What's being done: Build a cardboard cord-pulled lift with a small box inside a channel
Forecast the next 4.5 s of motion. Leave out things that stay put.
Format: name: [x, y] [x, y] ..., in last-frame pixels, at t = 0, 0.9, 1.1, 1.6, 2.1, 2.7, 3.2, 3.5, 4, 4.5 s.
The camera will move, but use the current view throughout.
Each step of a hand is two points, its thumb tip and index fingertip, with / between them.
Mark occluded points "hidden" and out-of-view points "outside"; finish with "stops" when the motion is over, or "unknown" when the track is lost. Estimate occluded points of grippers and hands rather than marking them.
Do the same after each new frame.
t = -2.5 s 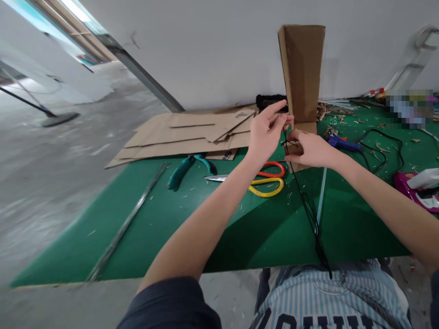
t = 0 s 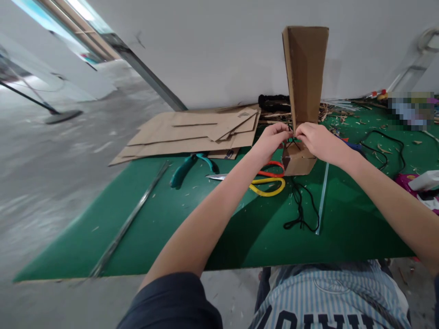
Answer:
black cord: [300, 201] [298, 198] [298, 197] [297, 197] [298, 197] [298, 197] [297, 197] [296, 196] stops
right hand: [299, 137]/[295, 142] [301, 133]/[299, 137] [302, 130]/[301, 134] [303, 140]/[296, 136] [300, 139]/[296, 140] [301, 140]/[295, 140] [299, 136]/[294, 139] [297, 135]/[296, 137] stops

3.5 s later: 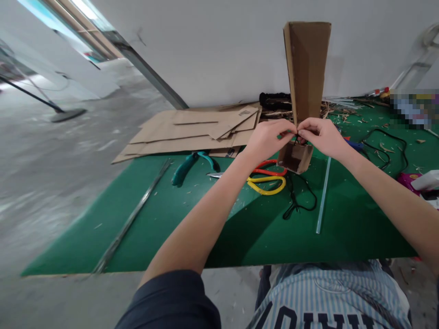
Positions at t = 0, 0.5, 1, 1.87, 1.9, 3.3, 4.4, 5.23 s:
small cardboard box: [296, 158] [300, 156] [300, 153] [302, 154] [303, 154] [302, 152] [297, 152] [284, 143]
black cord: [296, 195] [296, 194] [296, 192] [297, 192] [297, 192] [296, 186] [295, 186] [314, 134]
left hand: [290, 134]/[296, 136] [292, 135]/[297, 135] [293, 134]/[293, 134] [295, 133]/[296, 131] [295, 133]/[295, 132] [283, 137]/[283, 140] [288, 142]/[285, 145] [284, 147]/[283, 128]
right hand: [298, 133]/[296, 135] [297, 133]/[298, 135] [299, 131]/[297, 136] [300, 129]/[298, 135] [300, 129]/[299, 135] [298, 135]/[293, 140] [310, 129]/[310, 135] [341, 134]/[335, 135]

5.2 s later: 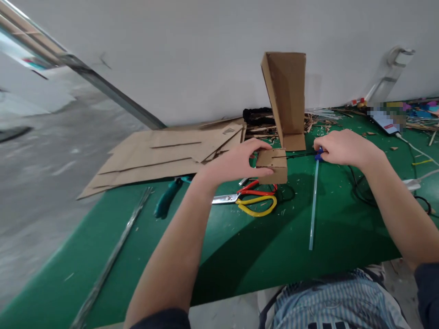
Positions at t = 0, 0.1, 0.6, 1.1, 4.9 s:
small cardboard box: [272, 166] [270, 160] [254, 143] [249, 141] [285, 163]
black cord: [300, 154] [299, 149] [294, 135] [284, 189] [284, 189]
left hand: [273, 171]/[271, 151] [272, 169]/[269, 145] [253, 155]/[248, 123] [246, 141]/[241, 118] unknown
right hand: [325, 153]/[320, 153] [321, 144]/[317, 146] [320, 135]/[320, 140] [286, 178]/[275, 173] [298, 175]/[294, 171]

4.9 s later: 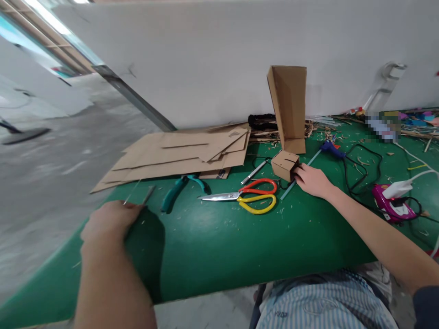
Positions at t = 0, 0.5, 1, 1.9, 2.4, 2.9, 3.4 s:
thin metal wire: hidden hidden hidden [328, 88] [310, 88] hidden hidden
right hand: [296, 176]/[293, 173] [297, 176]/[294, 171] [284, 151]/[280, 137] [300, 117]/[297, 126] [293, 127]/[292, 131] [294, 129]/[294, 133] [289, 131]/[289, 137]

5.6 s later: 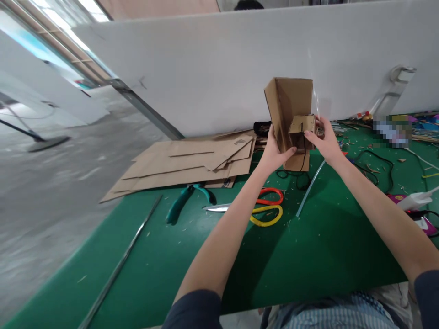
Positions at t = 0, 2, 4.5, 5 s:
small cardboard box: [302, 133] [295, 134] [302, 128] [293, 142]
black cord: [302, 169] [302, 169] hidden [285, 66]
tall cardboard channel: hidden [282, 109] [277, 118] [277, 118]
thin metal wire: [316, 96] [296, 93] [305, 78] [289, 86]
right hand: [304, 132]/[311, 115] [298, 138]/[301, 119] [303, 134]/[312, 113] [297, 146]/[300, 129]

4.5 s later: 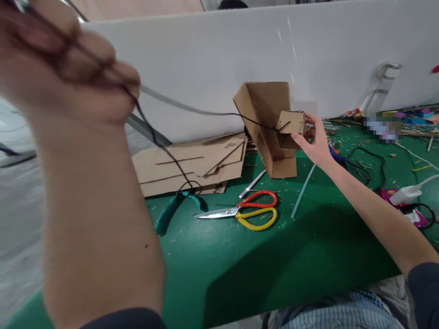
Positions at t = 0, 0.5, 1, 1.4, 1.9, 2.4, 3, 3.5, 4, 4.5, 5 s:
small cardboard box: [292, 129] [283, 143] [279, 139] [279, 134] [278, 138] [273, 140] [273, 142] [275, 144] stops
black cord: hidden [270, 66] [273, 106] stops
thin metal wire: [291, 78] [275, 87] [275, 85] [284, 93] [281, 92] [282, 101] [308, 81] [306, 89] [322, 74] [268, 67] [251, 82]
thin metal wire: hidden hidden hidden hidden hidden [279, 108] [290, 160] [300, 208] stops
right hand: [292, 135]/[302, 113] [288, 147]/[291, 129] [282, 143]/[290, 127] [280, 137]/[290, 121] [276, 142]/[288, 125] [283, 139]/[289, 124] [300, 115]/[307, 116] [310, 141]/[318, 141] [286, 103]/[300, 105] [263, 84]/[271, 86] [252, 115]/[255, 111]

